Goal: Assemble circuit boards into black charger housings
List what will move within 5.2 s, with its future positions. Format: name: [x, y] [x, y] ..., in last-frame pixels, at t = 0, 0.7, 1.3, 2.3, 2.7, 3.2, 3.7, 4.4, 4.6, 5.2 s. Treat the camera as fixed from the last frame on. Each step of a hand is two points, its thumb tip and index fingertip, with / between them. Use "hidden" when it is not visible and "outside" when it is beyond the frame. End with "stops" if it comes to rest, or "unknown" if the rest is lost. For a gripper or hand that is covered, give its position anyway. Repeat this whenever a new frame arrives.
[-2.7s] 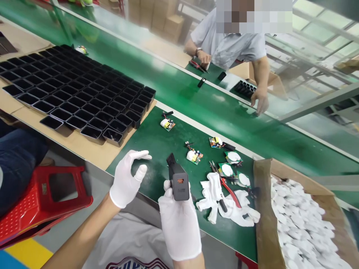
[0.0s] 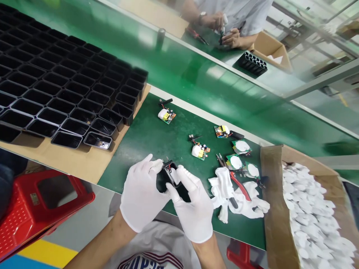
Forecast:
black charger housing with circuit board: [169, 176] [166, 179] [172, 175] [237, 205] [218, 184] [163, 170] [164, 172] [166, 167] [174, 165] [172, 165]
left hand: [164, 176]/[163, 165] [162, 182]/[166, 169] [151, 179]/[151, 167] [149, 174]/[151, 167] [149, 173]/[153, 167] [141, 172]/[149, 164] [148, 173]/[154, 159] [146, 173]/[151, 159] [143, 172]/[149, 159] [139, 171]/[151, 160]
right hand: [172, 182]/[177, 169] [167, 182]/[167, 169] [168, 190]/[169, 180] [241, 204]/[228, 193] [213, 203]/[210, 183] [168, 178]/[166, 166] [167, 178]/[172, 173] [175, 176]/[172, 164] [176, 171]/[175, 160] [162, 179]/[162, 175]

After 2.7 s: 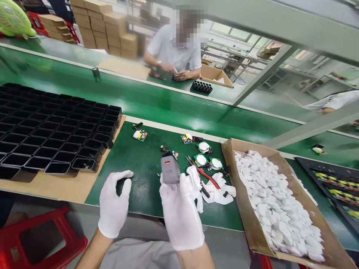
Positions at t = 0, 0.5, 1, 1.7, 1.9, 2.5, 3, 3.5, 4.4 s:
black charger housing with circuit board: [170, 169] [140, 175] [140, 176] [140, 171] [147, 168] [146, 169] [146, 169] [145, 168] [147, 175]
black tweezers: [161, 180] [161, 180] [161, 180] [161, 180] [161, 180] [161, 180] [154, 183] [163, 172] [170, 183]
left hand: [127, 178]/[130, 174] [119, 178]/[126, 171] [128, 181]/[130, 167] [125, 180]/[128, 167] [123, 179]/[126, 167] [120, 180]/[128, 168] [118, 180]/[125, 166] [150, 183]/[141, 166] [149, 181]/[143, 177]
right hand: [168, 182]/[167, 171] [145, 181]/[142, 172] [143, 180]/[146, 175] [147, 176]/[145, 168] [149, 172]/[147, 164] [139, 181]/[140, 181] [146, 176]/[149, 178] [148, 167]/[152, 167] [155, 179]/[155, 172]

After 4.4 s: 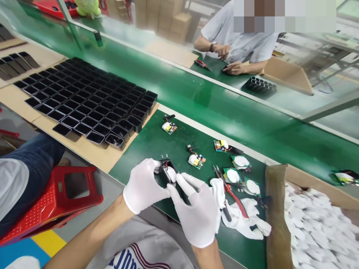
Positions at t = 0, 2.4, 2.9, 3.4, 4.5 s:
black charger housing with circuit board: [167, 173] [121, 79] stops
black charger housing: [115, 140] [152, 181] [152, 185] [151, 183] [147, 172]
circuit board with plug cap: [169, 126] [166, 183] [163, 187] [161, 186] [155, 170]
black tweezers: [188, 191] hidden hidden hidden [164, 169]
left hand: [166, 180]/[162, 173] [156, 191]/[157, 161] [160, 202]/[162, 167] [160, 199]/[160, 163] [154, 176]/[152, 163]
right hand: [174, 181]/[175, 173] [166, 201]/[166, 159] [156, 209]/[165, 166] [150, 204]/[161, 168] [153, 182]/[151, 165]

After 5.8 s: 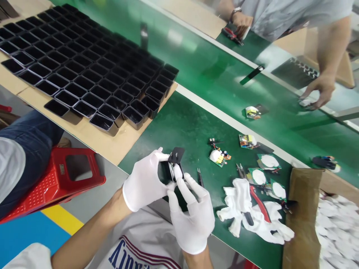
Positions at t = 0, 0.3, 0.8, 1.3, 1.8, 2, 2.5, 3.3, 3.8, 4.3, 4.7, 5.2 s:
black charger housing: [167, 173] [168, 174] [168, 175] [203, 190] [178, 174] [174, 175] [177, 178] [177, 178] [176, 182] [178, 177] [179, 177] [181, 172]
left hand: [172, 178]/[170, 158] [175, 178]/[173, 163] [171, 178]/[173, 164] [193, 200]/[193, 183] [175, 175]/[179, 164] [176, 177]/[177, 176] [179, 182]/[179, 167] [175, 174]/[177, 168] [171, 175]/[174, 169] [165, 184]/[175, 166] [165, 185]/[177, 166] [153, 164]/[160, 149]
right hand: [174, 186]/[179, 175] [167, 187]/[182, 168] [173, 178]/[179, 162] [208, 185]/[188, 174] [183, 178]/[187, 167] [189, 176]/[195, 149] [184, 180]/[185, 168] [182, 182]/[180, 175] [182, 185]/[178, 177] [176, 187]/[180, 174] [180, 183]/[180, 172] [175, 177]/[176, 167]

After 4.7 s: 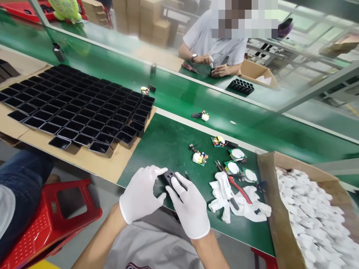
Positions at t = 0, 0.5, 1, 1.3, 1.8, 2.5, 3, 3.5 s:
black charger housing: [170, 180] [168, 176] [156, 176] [156, 183] [185, 178] [176, 191] [183, 202] [179, 191]
circuit board with plug cap: hidden hidden hidden hidden hidden hidden [188, 204] [182, 190]
left hand: [160, 191]/[167, 171] [146, 171]/[150, 159] [143, 173]/[148, 159] [134, 170]/[147, 156] [148, 175]/[153, 162] [166, 192]/[177, 177] [181, 218]/[183, 193] [179, 200]/[176, 177]
right hand: [172, 185]/[171, 176] [167, 181]/[167, 173] [168, 182]/[168, 175] [167, 185]/[170, 179] [183, 190]/[188, 178] [187, 184]/[185, 183] [184, 178]/[194, 190] [190, 206]/[192, 195]

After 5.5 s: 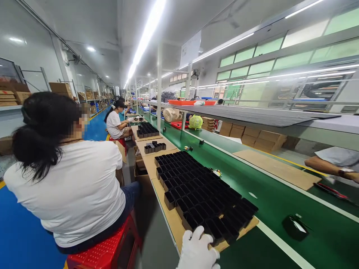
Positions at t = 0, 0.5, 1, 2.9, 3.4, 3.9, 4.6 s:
black charger housing: hidden [213, 244] outside outside outside outside outside
left hand: [227, 266]/[234, 254] [214, 263]/[218, 261] outside outside unknown

